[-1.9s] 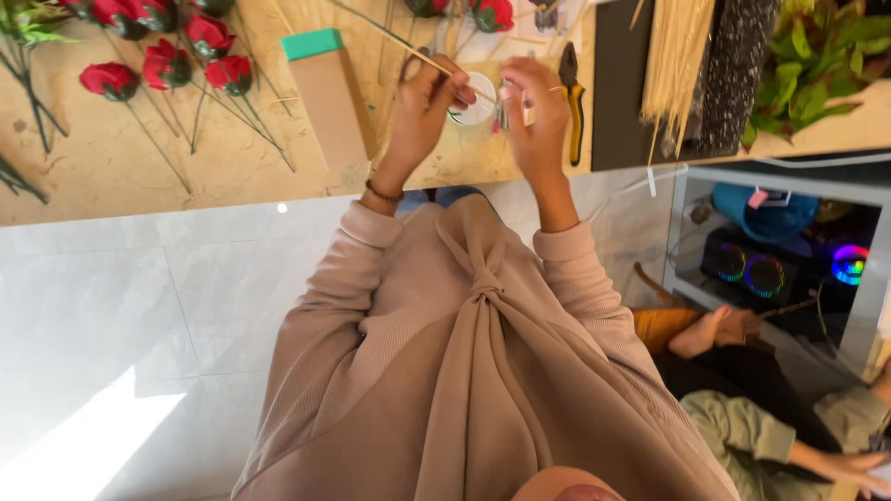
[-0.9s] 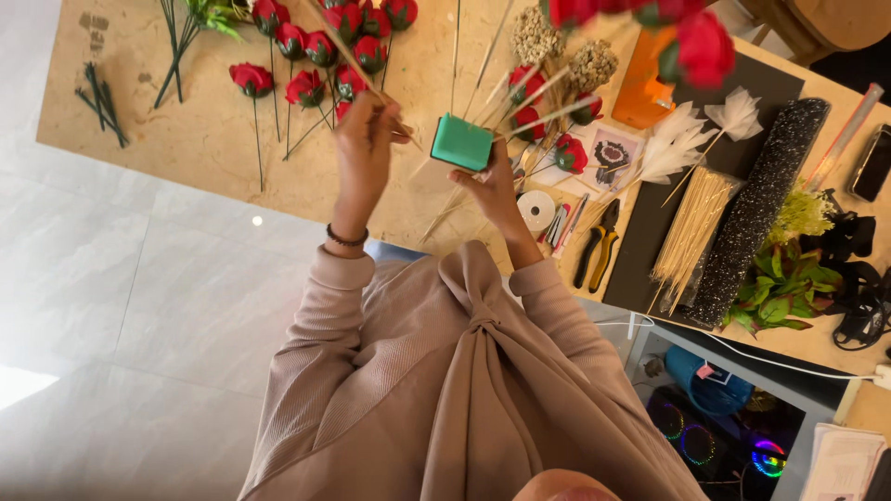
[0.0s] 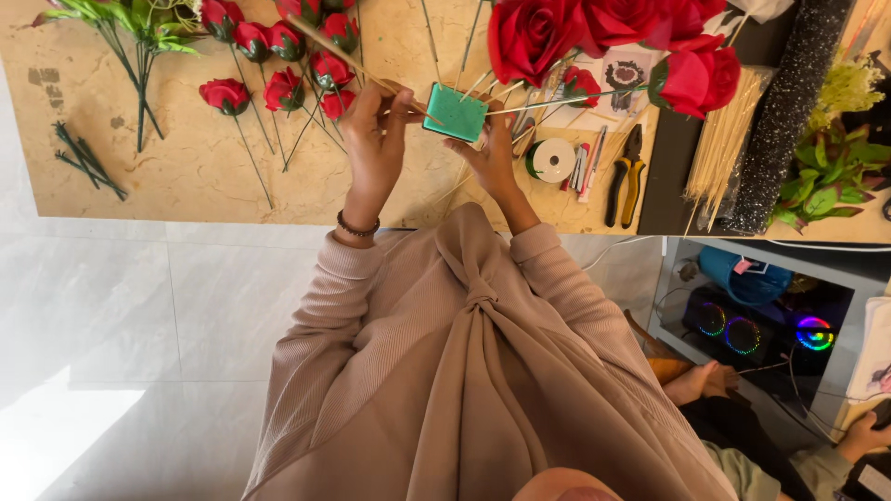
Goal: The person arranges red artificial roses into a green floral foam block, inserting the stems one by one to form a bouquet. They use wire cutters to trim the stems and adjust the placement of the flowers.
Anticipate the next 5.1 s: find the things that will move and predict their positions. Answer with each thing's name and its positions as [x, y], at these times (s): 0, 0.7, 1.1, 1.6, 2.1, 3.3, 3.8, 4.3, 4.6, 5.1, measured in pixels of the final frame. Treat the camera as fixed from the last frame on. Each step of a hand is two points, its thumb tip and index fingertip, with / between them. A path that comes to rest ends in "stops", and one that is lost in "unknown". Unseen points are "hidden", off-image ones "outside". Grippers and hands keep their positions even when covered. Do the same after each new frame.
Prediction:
red rose on a wooden skewer: [313, 35] hidden hidden hidden hidden [392, 26] [389, 15] outside outside outside
left hand: [408, 101]/[408, 108] [408, 76]/[410, 71] [400, 79]/[412, 81] [413, 74]/[419, 75] [416, 71]/[416, 79] [425, 77]/[422, 96] [430, 79]/[424, 99] [419, 65]/[420, 73] [417, 68]/[415, 84] [434, 82]/[435, 97]

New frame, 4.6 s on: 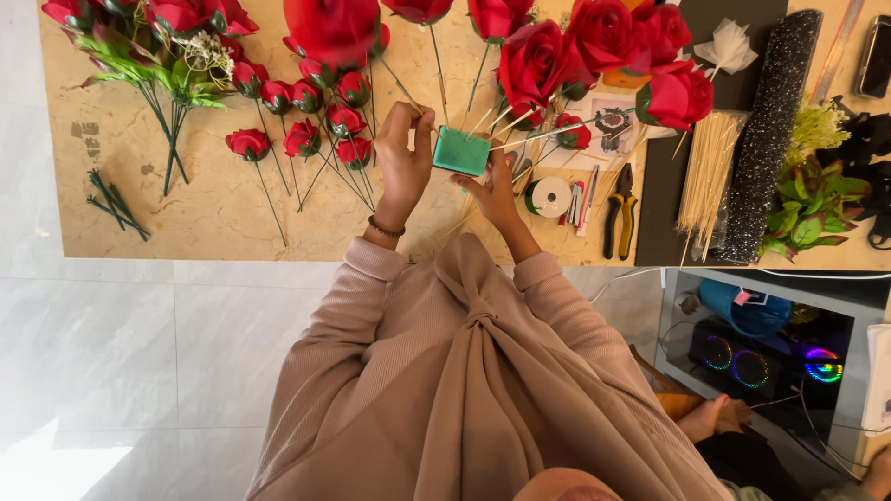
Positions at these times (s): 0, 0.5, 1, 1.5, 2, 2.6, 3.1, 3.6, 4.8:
red rose on a wooden skewer: [338, 31] [375, 54] [374, 58] [372, 57] [370, 52] [350, 62] [352, 68] [383, 67] [358, 63]
left hand: [430, 119]/[428, 132] [444, 130]/[444, 142] [446, 130]/[438, 150] [445, 131]/[439, 151] [446, 139]/[442, 142] [451, 144]/[439, 134] [458, 150]/[455, 136] [450, 156]/[456, 145] [456, 148]/[460, 135]
right hand: [442, 182]/[473, 137] [444, 182]/[475, 135] [443, 182]/[472, 136] [445, 180]/[472, 139] [445, 182]/[472, 139] [450, 183]/[474, 129] [487, 184]/[496, 129] [426, 163]/[427, 146] [500, 144]/[498, 138]

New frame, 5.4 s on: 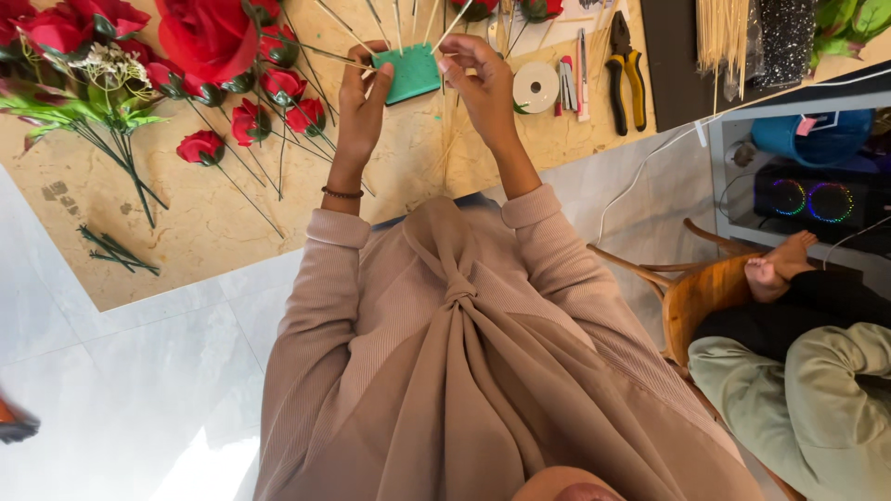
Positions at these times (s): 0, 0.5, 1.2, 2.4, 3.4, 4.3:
red rose on a wooden skewer: [212, 35] [222, 28] outside outside outside [232, 6]
left hand: [390, 69]/[390, 53] [404, 73]/[378, 38] [404, 80]/[375, 46] [409, 85]/[377, 49] [403, 91]/[378, 61] [414, 85]/[376, 48]
right hand: [441, 63]/[440, 45] [431, 78]/[433, 57] [432, 80]/[432, 68] outside unknown

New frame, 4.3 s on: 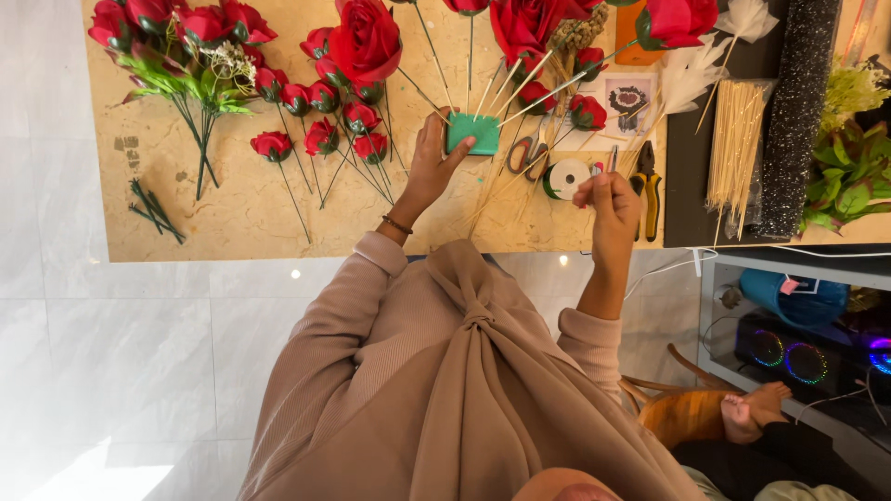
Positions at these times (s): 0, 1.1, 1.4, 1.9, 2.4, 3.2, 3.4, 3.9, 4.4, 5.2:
red rose on a wooden skewer: [365, 42] hidden hidden [375, 59] [362, 62] [336, 83] [335, 84] [334, 83] [335, 72] [333, 71]
red rose on a wooden skewer: hidden hidden [653, 10] [847, 94] [646, 139] [642, 113] [616, 114] [613, 110] [622, 103] [625, 106]
right hand: [605, 179]/[587, 188] [499, 149]/[506, 153] [493, 145]/[505, 150] [638, 161]/[623, 159] [537, 184]/[524, 184] [635, 122]/[613, 116] [629, 118]/[609, 109] [620, 116]/[602, 110] [594, 118]/[586, 103] [571, 121]/[556, 120]

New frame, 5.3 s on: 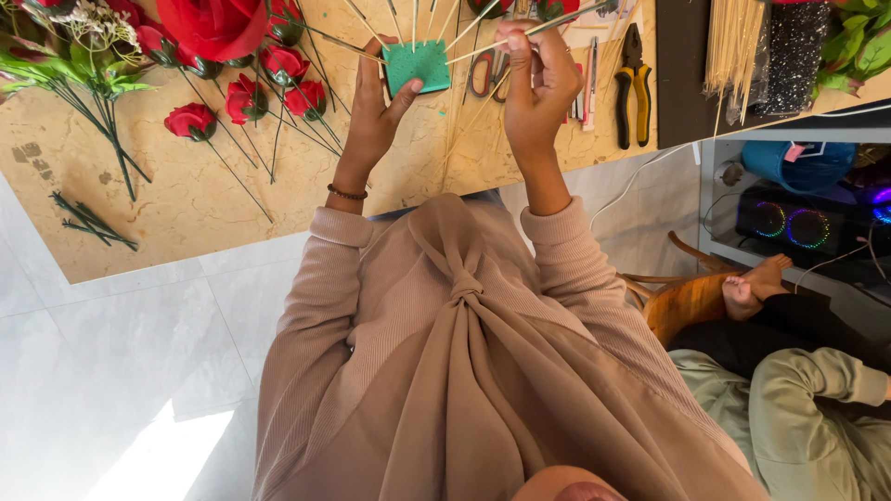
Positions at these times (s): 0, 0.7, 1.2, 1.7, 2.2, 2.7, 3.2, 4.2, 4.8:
red rose on a wooden skewer: [213, 24] [212, 22] [204, 18] [214, 10] [213, 12] [216, 21] [216, 25] outside outside
red rose on a wooden skewer: [592, 7] outside [565, 14] outside outside outside outside outside outside
right hand: [523, 41]/[504, 42] [507, 48]/[490, 53] [498, 55]/[483, 55] [467, 58]/[472, 65] [451, 57]/[457, 61] [472, 59]/[477, 62] [462, 59]/[467, 63] [460, 61]/[468, 64] [461, 64]/[471, 55]

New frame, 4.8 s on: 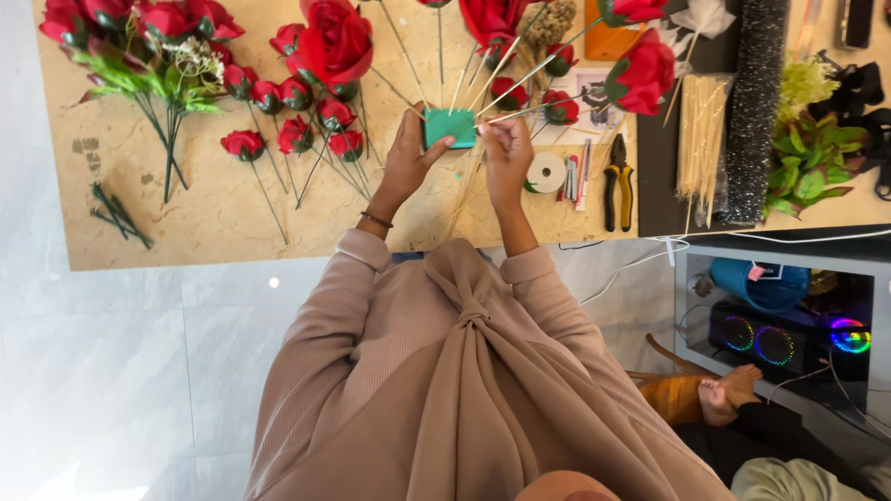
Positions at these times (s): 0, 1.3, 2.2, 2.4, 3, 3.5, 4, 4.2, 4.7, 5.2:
red rose on a wooden skewer: [336, 42] [305, 87] hidden hidden hidden hidden [320, 85] [321, 89] [321, 90] [312, 87]
red rose on a wooden skewer: [640, 74] hidden hidden hidden [644, 99] [644, 107] [646, 108] [646, 120] [663, 67] [665, 77]
red rose on a wooden skewer: hidden hidden [655, 100] [643, 86] [796, 154] hidden hidden hidden hidden hidden
left hand: [459, 143]/[434, 106] [458, 135]/[437, 95] [456, 137]/[435, 109] [453, 135]/[433, 101] [449, 137]/[433, 105] [448, 139]/[434, 106] [445, 132]/[435, 108] stops
right hand: [484, 126]/[493, 120] [534, 172]/[528, 178] [501, 173]/[495, 173] [498, 166]/[490, 167] [582, 186]/[574, 184] [502, 157]/[516, 136] [484, 127]/[478, 124] [487, 126]/[479, 127] [576, 93]/[565, 96] [553, 95]/[542, 98]

